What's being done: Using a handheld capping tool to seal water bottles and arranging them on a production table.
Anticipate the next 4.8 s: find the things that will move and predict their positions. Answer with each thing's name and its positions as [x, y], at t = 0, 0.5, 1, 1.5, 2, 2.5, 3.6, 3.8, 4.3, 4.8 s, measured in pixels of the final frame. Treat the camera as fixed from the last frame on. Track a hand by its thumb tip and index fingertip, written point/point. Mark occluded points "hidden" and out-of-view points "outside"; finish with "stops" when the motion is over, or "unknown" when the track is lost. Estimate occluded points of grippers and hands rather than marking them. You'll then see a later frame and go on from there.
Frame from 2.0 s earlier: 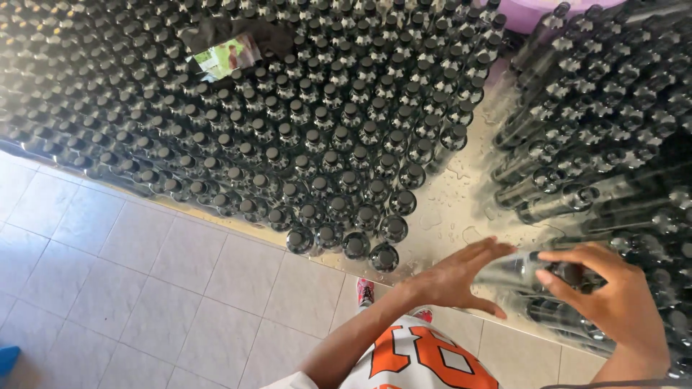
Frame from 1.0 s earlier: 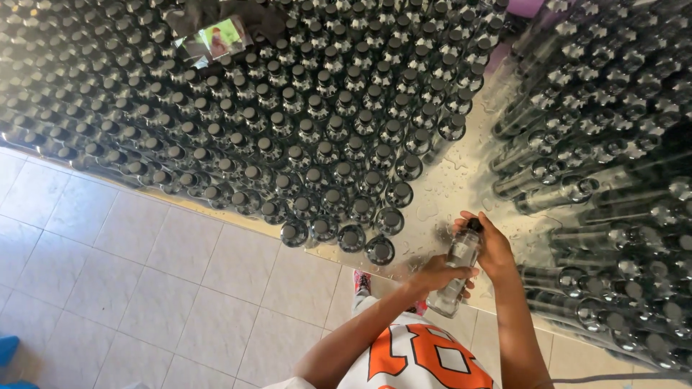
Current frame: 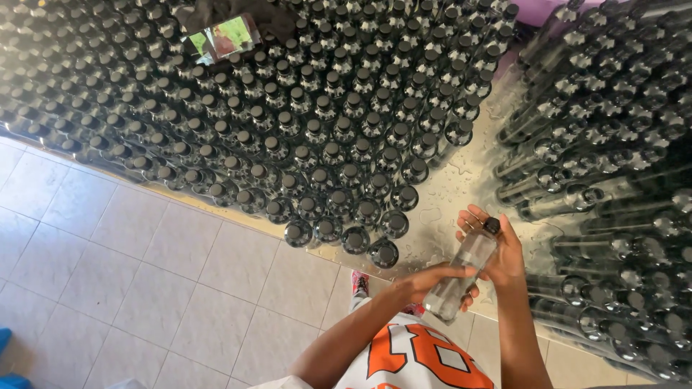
clear water bottle with black cap: [463, 269] [464, 264] [473, 283] [466, 277] [465, 284] [472, 285] [451, 265] [449, 260] [449, 242] [469, 272]
left hand: [475, 271]/[482, 278] [482, 285]/[466, 264] [481, 292]/[493, 300] [479, 294]/[470, 279] [477, 286]/[487, 296] [484, 290]/[483, 296] [453, 269]/[449, 254] [460, 264]/[456, 246] [463, 258]/[466, 227] [483, 295]/[469, 268]
right hand: [505, 216]/[473, 209] [506, 223]/[483, 221] [539, 240]/[494, 220] [513, 231]/[487, 228] [516, 232]/[497, 238] [531, 236]/[492, 224] [494, 238]/[482, 240] [487, 241]/[476, 245] [488, 228]/[475, 228] [529, 230]/[495, 216]

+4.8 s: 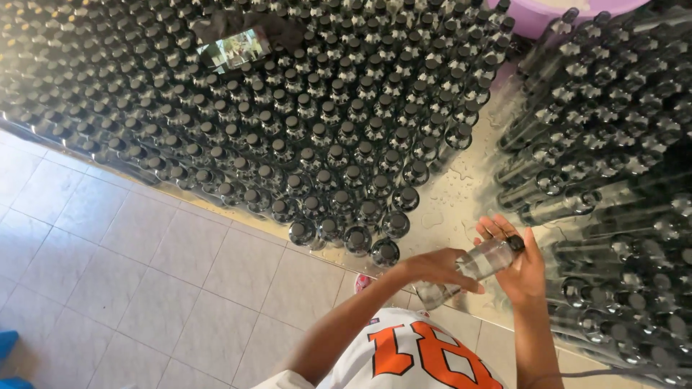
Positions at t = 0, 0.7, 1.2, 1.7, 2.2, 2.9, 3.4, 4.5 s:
clear water bottle with black cap: [471, 270] [459, 228] [453, 167] stops
clear water bottle with black cap: hidden hidden hidden hidden [603, 256] [523, 254] [479, 264] [471, 267]
left hand: [485, 292]/[472, 268] [465, 266]/[444, 225] [456, 292]/[444, 251] [455, 295]/[447, 257] [471, 306]/[460, 271] [504, 290]/[499, 229] [502, 277]/[485, 272] [490, 274]/[481, 273]
right hand: [531, 229]/[498, 217] [450, 243]/[466, 211] [436, 185]/[468, 166] [557, 199]/[590, 179] [613, 240]/[649, 243] [544, 248]/[550, 242] [502, 212]/[483, 219] [502, 218]/[478, 215]

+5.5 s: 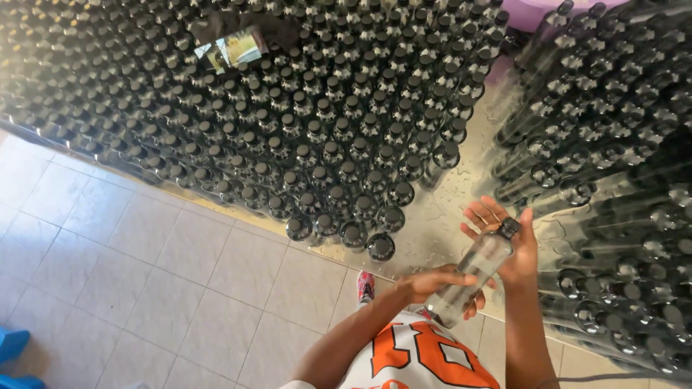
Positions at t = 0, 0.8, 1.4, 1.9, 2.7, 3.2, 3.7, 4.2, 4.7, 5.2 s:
clear water bottle with black cap: [472, 273] [465, 261] [473, 280] [478, 283] [475, 282] [466, 285] [448, 279] [466, 249] [441, 186] [441, 190]
left hand: [478, 278]/[488, 285] [480, 283]/[459, 256] [479, 286]/[484, 297] [487, 294]/[485, 296] [482, 301]/[478, 298] [480, 294]/[480, 301] [444, 285]/[441, 270] [464, 279]/[450, 248] [443, 287]/[426, 243] [436, 296]/[434, 259]
right hand: [524, 211]/[481, 200] [514, 231]/[497, 228] [529, 230]/[493, 219] [540, 236]/[496, 223] [525, 238]/[494, 233] [515, 242]/[499, 248] [490, 252]/[477, 254] [470, 250]/[484, 235] [429, 201]/[460, 178] [437, 210]/[451, 196]

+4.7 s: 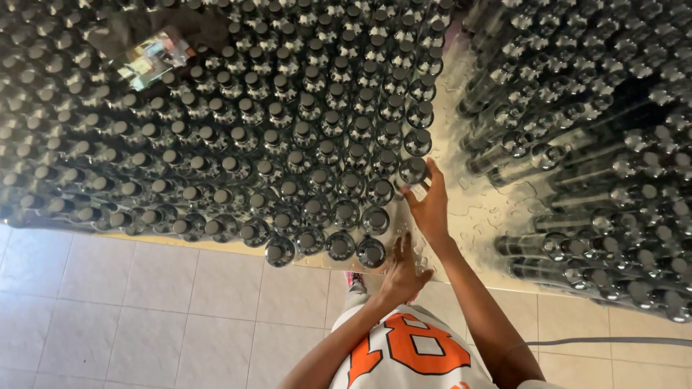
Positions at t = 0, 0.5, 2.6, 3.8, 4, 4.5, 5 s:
clear water bottle with black cap: hidden hidden hidden [446, 243] [447, 242] [444, 245] [449, 257]
left hand: [432, 273]/[407, 232] [427, 282]/[416, 244] [510, 262]/[499, 218] [475, 248]/[455, 245] [464, 249]/[459, 246] [471, 260]/[467, 251] [446, 266]/[468, 265]
right hand: [403, 191]/[429, 162] [410, 195]/[421, 178] unknown

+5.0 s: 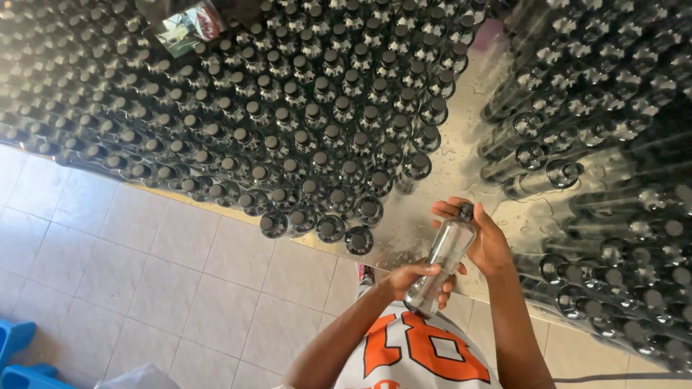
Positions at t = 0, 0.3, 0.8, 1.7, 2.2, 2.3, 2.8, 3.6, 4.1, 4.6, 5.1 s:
clear water bottle with black cap: [442, 260] [448, 253] [456, 274] [449, 274] [445, 265] [448, 270] [441, 274] [440, 237] [405, 205] [403, 197] [403, 197]
left hand: [437, 268]/[461, 272] [460, 276]/[441, 252] [459, 289]/[475, 293] [457, 288]/[460, 291] [460, 288]/[438, 268] [460, 290]/[449, 276] [451, 282]/[453, 284] [434, 262]/[427, 236] [406, 230]/[407, 217] [404, 232]/[393, 210] [420, 251]/[417, 238]
right hand: [484, 205]/[449, 198] [482, 215]/[468, 207] [507, 224]/[470, 208] [502, 223]/[476, 222] [487, 221]/[466, 222] [499, 219]/[467, 214] [486, 221]/[467, 224] [464, 221]/[463, 210] [400, 210]/[424, 188] [570, 222]/[590, 199] [645, 184]/[663, 184]

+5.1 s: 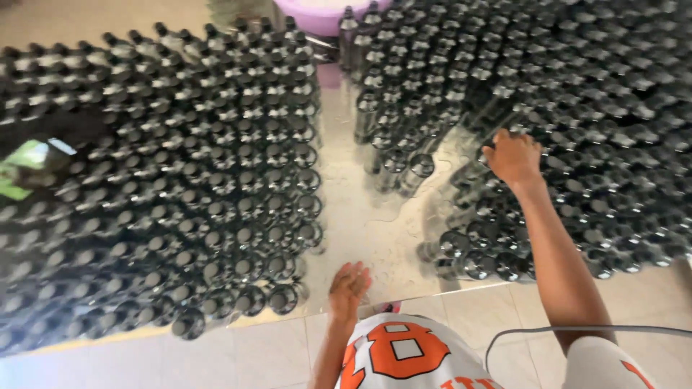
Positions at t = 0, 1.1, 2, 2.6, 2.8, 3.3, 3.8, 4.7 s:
clear water bottle with black cap: [476, 171] [384, 256] [371, 263] [368, 278] [369, 279] [374, 269] [383, 287] [382, 288]
left hand: [349, 277]/[344, 266] [396, 290]/[400, 257] [385, 271]/[386, 264] [373, 285]/[393, 275] [368, 286]/[392, 279] [392, 286]/[374, 267] [385, 296]/[391, 295] [386, 295]/[395, 293]
right hand: [484, 148]/[496, 142] [388, 221]/[386, 209] [380, 203]/[360, 210] [384, 204]/[349, 213] [385, 209]/[353, 218] [391, 224]/[380, 222] [419, 216]/[375, 213] [416, 217]/[382, 223]

